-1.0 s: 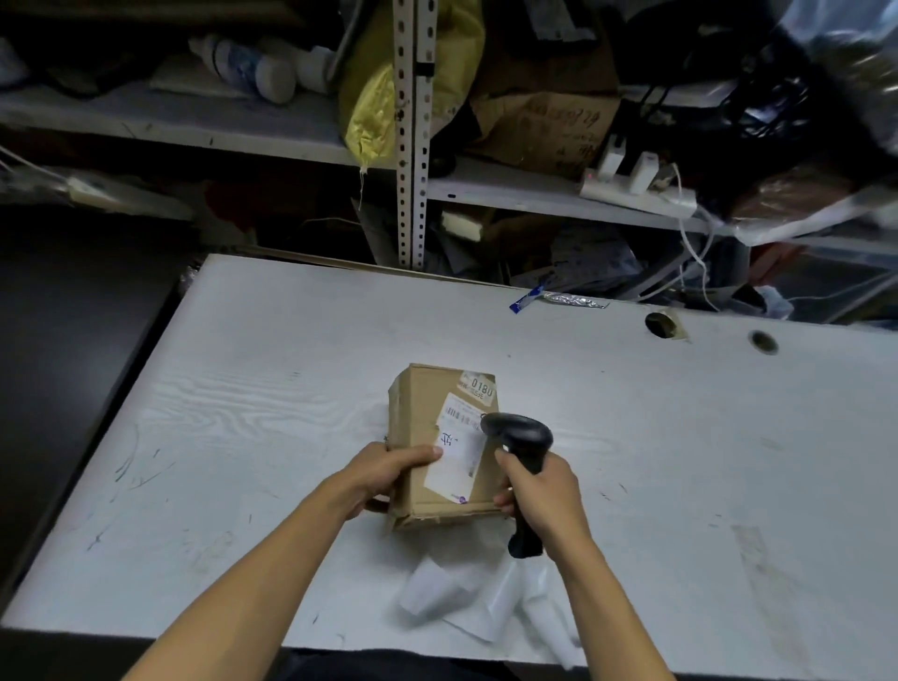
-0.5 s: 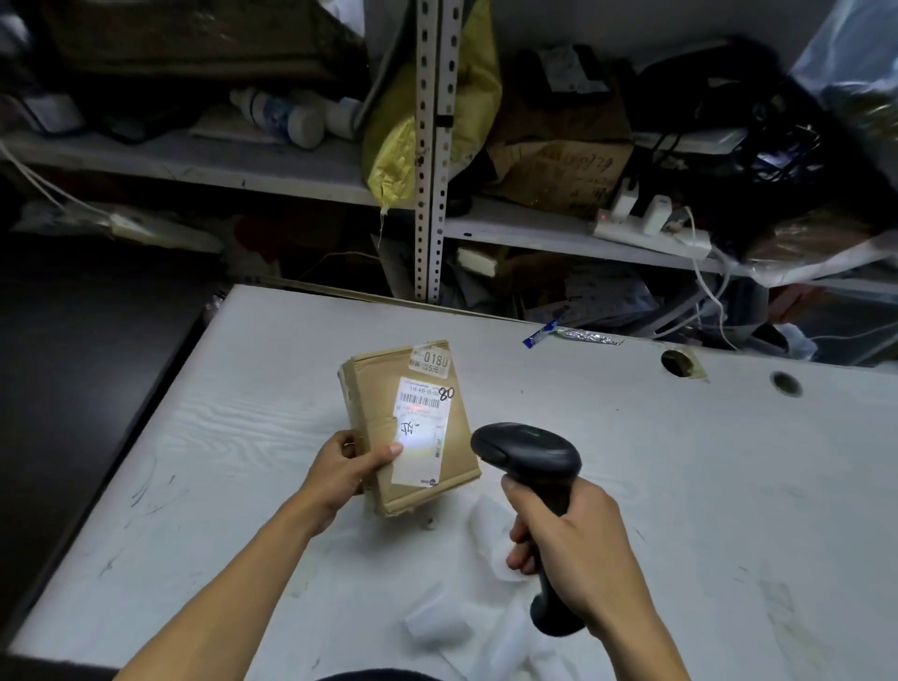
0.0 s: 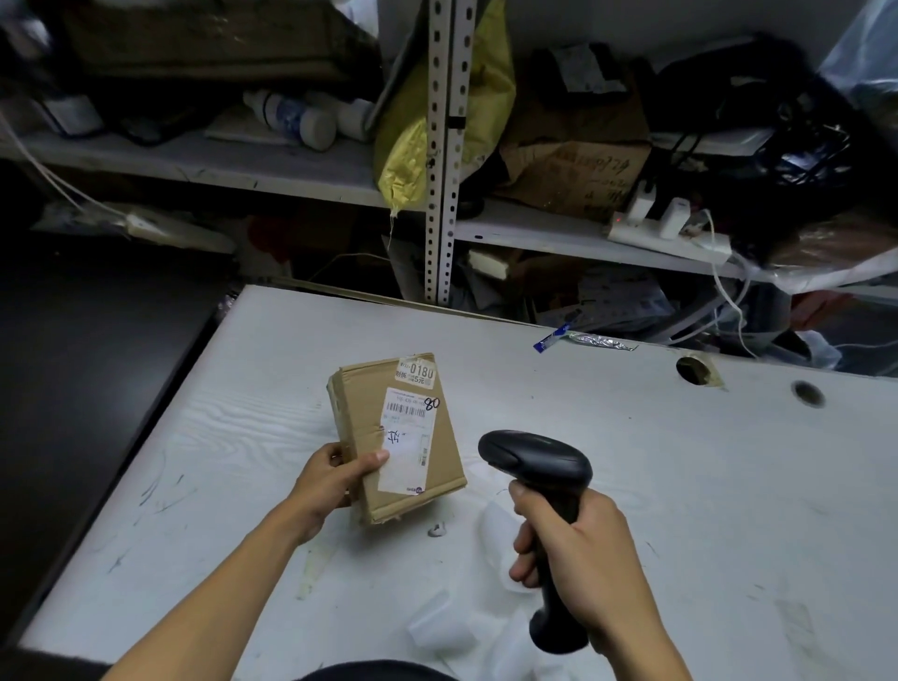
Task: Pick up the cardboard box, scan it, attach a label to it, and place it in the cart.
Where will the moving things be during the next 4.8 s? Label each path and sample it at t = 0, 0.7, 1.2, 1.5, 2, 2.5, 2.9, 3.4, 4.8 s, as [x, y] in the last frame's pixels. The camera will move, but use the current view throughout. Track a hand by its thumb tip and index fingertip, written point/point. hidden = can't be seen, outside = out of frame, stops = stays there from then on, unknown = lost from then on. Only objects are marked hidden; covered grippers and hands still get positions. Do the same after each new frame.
brown cardboard box: [397, 437] [377, 432] stops
black barcode scanner: [550, 517] [632, 580] stops
white label roll with trailing backing strip: [502, 555] [502, 555] [561, 565] [544, 536] [536, 540] [525, 575] [512, 563] [474, 604] [474, 604]
white sticker label with black characters: hidden hidden [553, 529] [536, 509] [527, 514] [512, 530] [473, 503] [416, 518] [367, 442]
left hand: [385, 453]/[366, 445] [535, 580]/[528, 509] [541, 531]/[561, 509] [510, 510]/[538, 476] [546, 526]/[533, 503] [508, 504]/[514, 536] [464, 480]/[467, 507] [424, 495]/[418, 493] [328, 474]/[329, 478]
right hand: [515, 488]/[519, 531] [621, 553]/[618, 584] [574, 555]/[557, 549] [550, 533]/[535, 523] [537, 534]/[526, 517] [533, 556]/[522, 545] [536, 553]/[500, 534] [454, 488]/[439, 499] [365, 455]/[367, 447]

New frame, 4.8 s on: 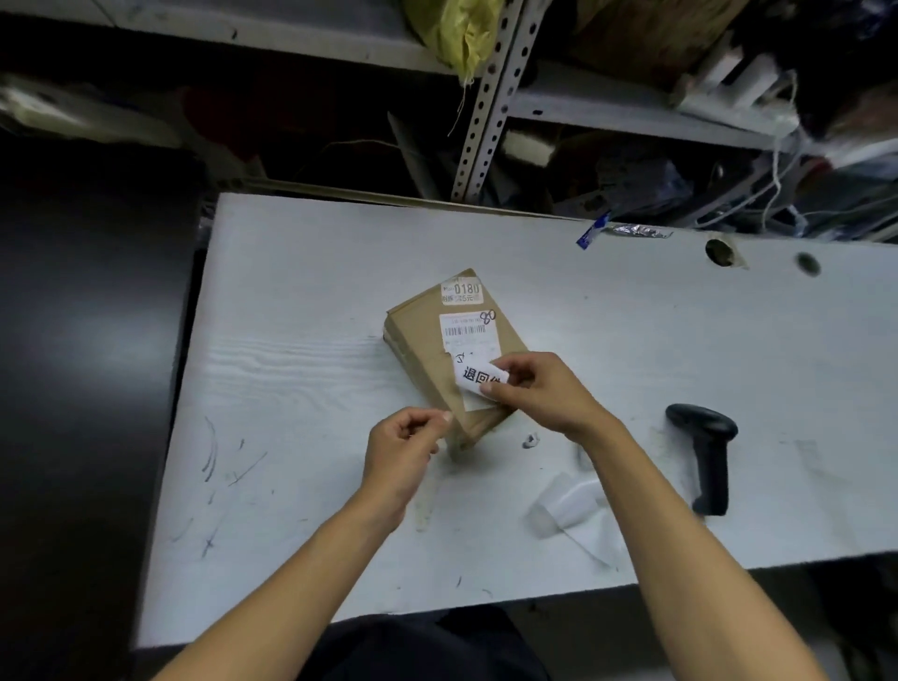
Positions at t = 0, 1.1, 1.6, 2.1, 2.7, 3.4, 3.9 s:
brown cardboard box: [456, 355] [566, 392] outside outside outside outside outside
white sticker label with black characters: [481, 375] [564, 448] outside outside outside outside outside
left hand: [447, 415]/[449, 418] [534, 426]/[515, 375] outside outside outside outside outside
right hand: [483, 388]/[483, 379] [634, 465]/[646, 447] outside outside outside unknown

